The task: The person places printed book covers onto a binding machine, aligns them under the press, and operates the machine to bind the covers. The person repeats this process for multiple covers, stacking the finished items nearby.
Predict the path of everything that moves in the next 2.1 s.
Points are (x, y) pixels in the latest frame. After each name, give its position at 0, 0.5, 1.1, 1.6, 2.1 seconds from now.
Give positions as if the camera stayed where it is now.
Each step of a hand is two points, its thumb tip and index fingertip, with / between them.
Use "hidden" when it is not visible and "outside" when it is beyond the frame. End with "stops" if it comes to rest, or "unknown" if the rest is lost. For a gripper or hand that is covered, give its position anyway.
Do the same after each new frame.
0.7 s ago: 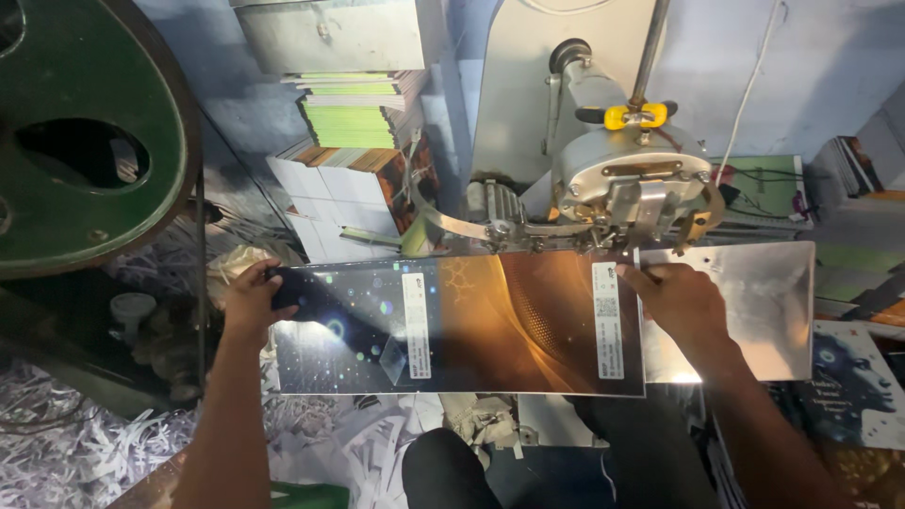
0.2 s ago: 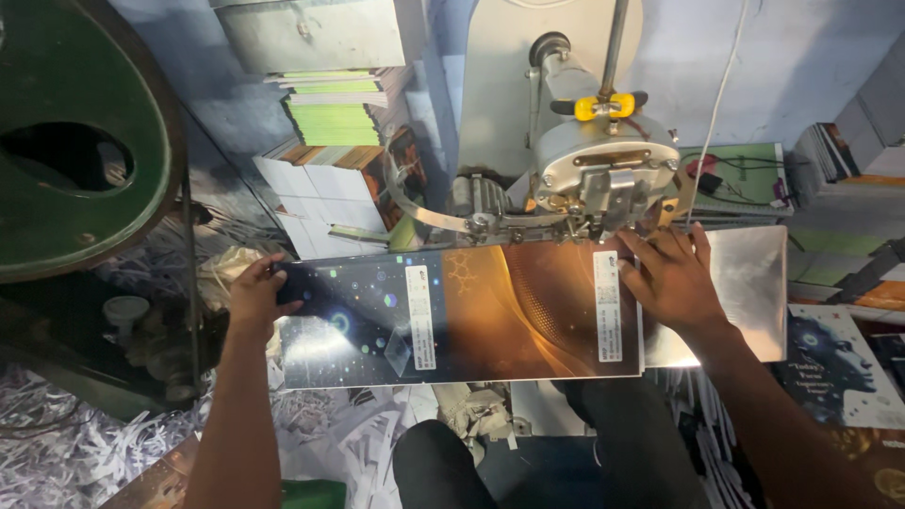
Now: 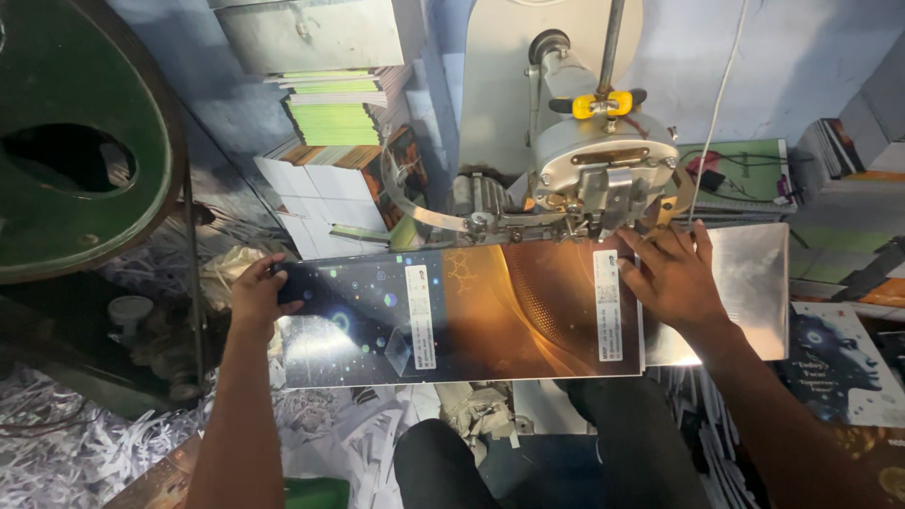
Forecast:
printed blue and orange book cover with pages: (461, 312) (467, 312) (514, 306) (525, 307) (566, 305)
left hand: (285, 275)/(284, 257) (290, 275)/(284, 259) (330, 274)/(323, 254) (341, 276)/(333, 254) (378, 273)/(369, 253)
right hand: (622, 270)/(624, 230) (629, 269)/(628, 227) (681, 261)/(681, 222) (695, 259)/(697, 221) (742, 257)/(747, 219)

